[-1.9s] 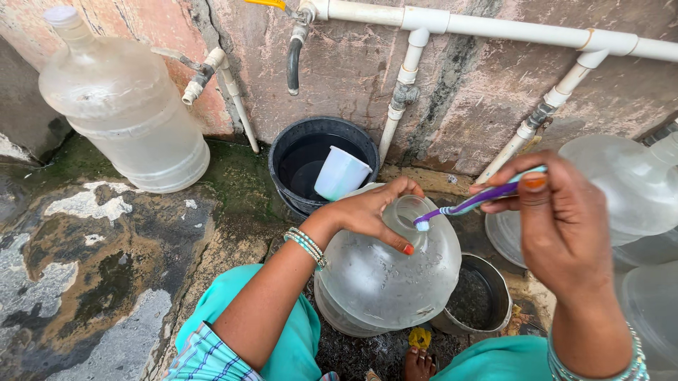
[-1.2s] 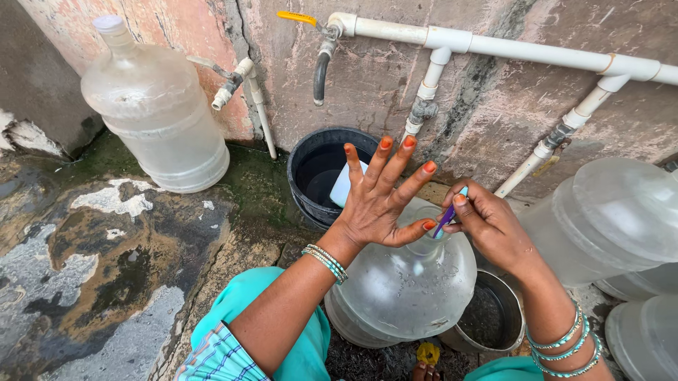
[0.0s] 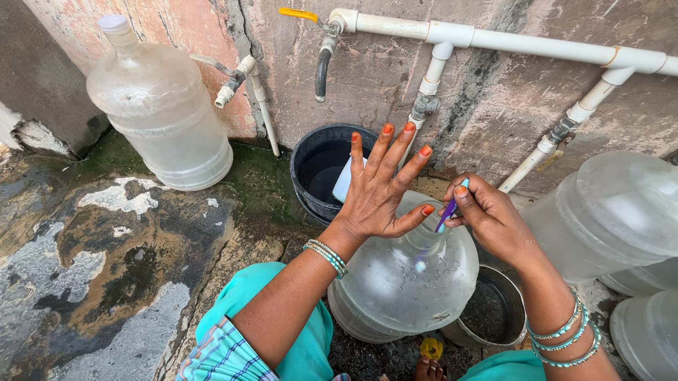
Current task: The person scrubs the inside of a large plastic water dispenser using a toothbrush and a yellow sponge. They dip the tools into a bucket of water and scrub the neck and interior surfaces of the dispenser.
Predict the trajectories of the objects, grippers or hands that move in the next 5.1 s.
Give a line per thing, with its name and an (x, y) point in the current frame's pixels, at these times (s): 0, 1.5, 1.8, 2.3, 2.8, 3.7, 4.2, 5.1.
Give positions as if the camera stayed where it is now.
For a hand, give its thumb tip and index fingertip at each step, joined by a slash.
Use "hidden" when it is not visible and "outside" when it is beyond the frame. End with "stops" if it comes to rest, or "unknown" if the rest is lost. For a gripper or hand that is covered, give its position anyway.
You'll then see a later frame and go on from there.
large translucent plastic water jug: (403, 273) (418, 272) (421, 267) (417, 272) (417, 271) (416, 262) stops
purple and teal toothbrush: (446, 214) (457, 220) (506, 208) (512, 233) (474, 212) (505, 205) (451, 213) (515, 198)
left hand: (433, 208)/(428, 150) (435, 262)/(449, 210) (428, 256)/(455, 212) (422, 256)/(450, 213) (424, 252)/(451, 212) (419, 252)/(447, 211) (442, 258)/(446, 216) (422, 253)/(456, 226)
right hand: (457, 190)/(447, 198) (464, 190)/(460, 195) (531, 189)/(516, 195) (537, 198)/(512, 206) (493, 179)/(485, 188) (530, 175)/(508, 187) (455, 185)/(449, 193) (557, 168)/(540, 180)

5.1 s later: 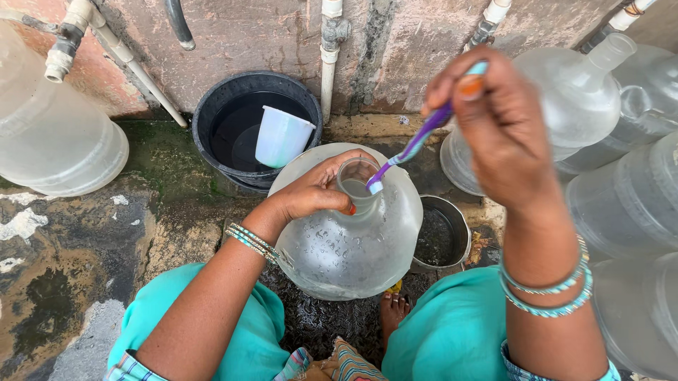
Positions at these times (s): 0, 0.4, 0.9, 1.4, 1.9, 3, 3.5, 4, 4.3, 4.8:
large translucent plastic water jug: (344, 225) (345, 226) (345, 227) (344, 228) (354, 236) (347, 234) stops
purple and teal toothbrush: (422, 134) (385, 160) (394, 156) (390, 164) (387, 181) (370, 186) (367, 185) (362, 175) (377, 182) (355, 190)
left hand: (349, 209)/(379, 171) (351, 210)/(381, 171) (353, 207)/(381, 166) (378, 219)/(361, 167) (366, 227)/(377, 172) (371, 226)/(382, 174) (374, 222)/(380, 175) (369, 223)/(383, 170) (368, 224)/(383, 173) (388, 232)/(367, 150)
right hand: (461, 89)/(445, 107) (397, 112)/(390, 123) (418, 117)/(408, 126) (397, 130)/(393, 140) (386, 141)/(383, 151) (356, 145)/(359, 154) (349, 143)/(359, 159) (405, 127)/(393, 133) (409, 132)/(395, 151) (338, 163)/(354, 165)

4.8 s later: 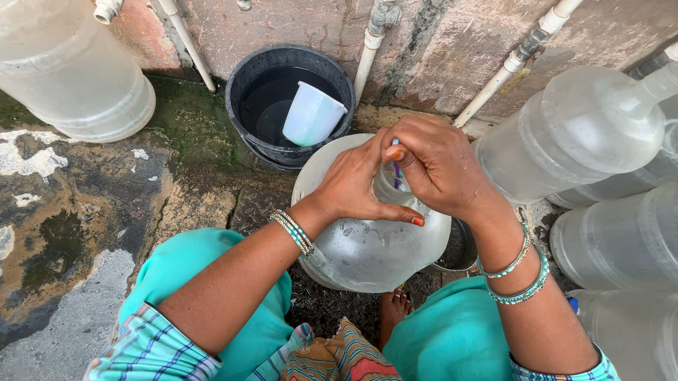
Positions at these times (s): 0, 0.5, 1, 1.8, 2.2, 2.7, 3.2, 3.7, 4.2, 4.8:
purple and teal toothbrush: (397, 178) (410, 176) (485, 146) (446, 158) (410, 176) (400, 177) (400, 176) (400, 175) (404, 169) hidden
left hand: (416, 225)/(407, 142) (418, 207)/(405, 149) (414, 207)/(406, 151) (411, 210)/(403, 156) (409, 212)/(401, 154) (407, 211)/(402, 156) (389, 222)/(410, 179) (394, 210)/(414, 143) (409, 192)/(390, 144) (376, 233)/(395, 206)
right hand: (387, 149)/(400, 153) (419, 114)/(412, 142) (588, 83)/(545, 120) (506, 89)/(476, 118) (428, 117)/(418, 144) (419, 125)/(409, 150) (387, 183)/(394, 176) (423, 119)/(406, 146) (441, 121)/(418, 144) (384, 195)/(390, 191)

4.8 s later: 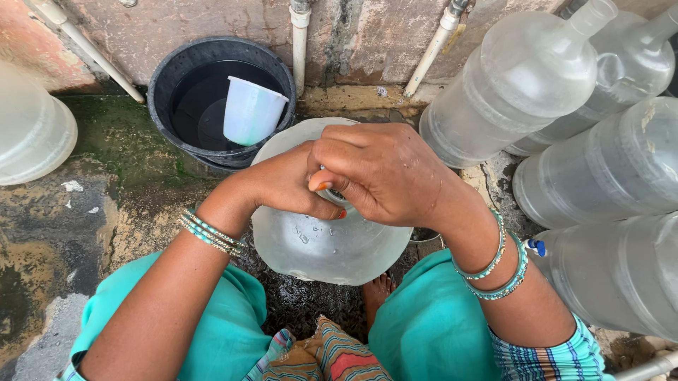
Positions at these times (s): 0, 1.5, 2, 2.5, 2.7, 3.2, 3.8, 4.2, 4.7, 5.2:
large translucent plastic water jug: (333, 207) (324, 179) (316, 184) (307, 187) (307, 184) (320, 171) (322, 171) (321, 175) (320, 176) (314, 183)
yellow sponge: hidden (374, 262) (368, 261) (397, 235) (419, 207) (422, 197) (424, 188) (424, 193) (423, 199) (407, 120)
left hand: (334, 220)/(349, 187) (342, 168)/(353, 112) (340, 169)/(347, 102) (337, 168)/(335, 92) (340, 167)/(341, 92) (344, 162)/(347, 91) (349, 163)/(355, 95) (347, 163)/(346, 84) (347, 163)/(345, 86) (343, 167)/(352, 106)
right hand: (322, 182)/(329, 176) (375, 255)/(380, 246) (366, 248)/(366, 247) (387, 218)/(383, 215) (413, 200)/(410, 190) (390, 201)/(404, 187) (420, 176)/(416, 170) (399, 193)/(397, 191) (417, 186)/(412, 185) (434, 122)/(426, 107)

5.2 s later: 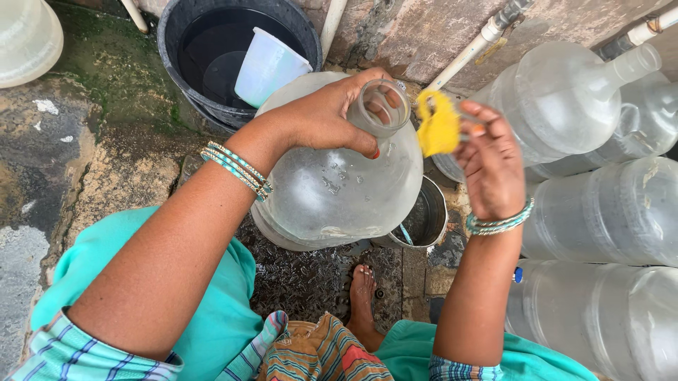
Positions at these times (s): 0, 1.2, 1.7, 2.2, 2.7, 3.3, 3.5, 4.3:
large translucent plastic water jug: (337, 167) (331, 173) (317, 180) (285, 165) (287, 162) (299, 171) (305, 172) (386, 163)
yellow sponge: (438, 124) (416, 171) (388, 182) (295, 188) (298, 170) (380, 189) (401, 202) (424, 274)
small steel pot: (416, 215) (416, 215) (416, 215) (416, 215) (416, 215) (416, 215) (416, 215) (428, 245)
left hand: (375, 157)/(398, 94) (395, 140)/(393, 84) (376, 132)/(366, 95) (325, 101)/(310, 69) (337, 117)/(340, 68) (368, 119)/(342, 99) (364, 88)/(333, 80) (420, 68)/(398, 68)
right hand: (476, 133)/(471, 115) (418, 206)/(424, 162) (364, 233)/(384, 179) (286, 282)/(285, 201) (238, 253)/(277, 170) (371, 200)/(385, 185) (398, 201)/(402, 195) (431, 275)/(426, 270)

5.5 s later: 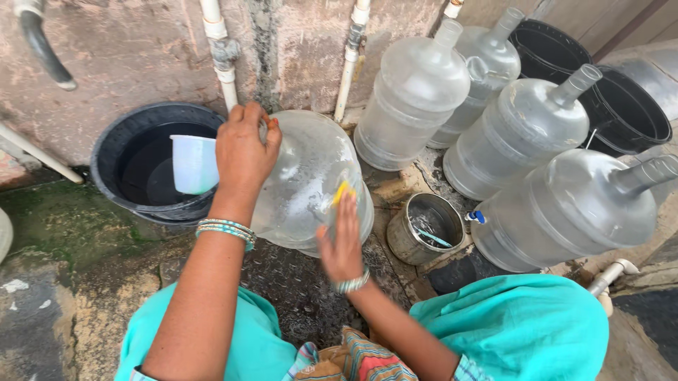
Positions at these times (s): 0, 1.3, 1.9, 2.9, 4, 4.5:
large translucent plastic water jug: (305, 185) (308, 160) (308, 160) (285, 181) (279, 190) (277, 196)
yellow sponge: (341, 193) (293, 204) (277, 180) (344, 173) (336, 181) (373, 213)
left hand: (273, 123)/(262, 121) (282, 110)/(275, 106) (284, 119)/(269, 118) (228, 141)/(202, 132) (213, 155)/(197, 142) (206, 164)/(195, 151)
right hand: (323, 230)/(346, 197) (270, 269)/(265, 209) (277, 230)/(271, 185) (345, 189)/(348, 170) (344, 197)/(341, 179) (392, 205)/(378, 214)

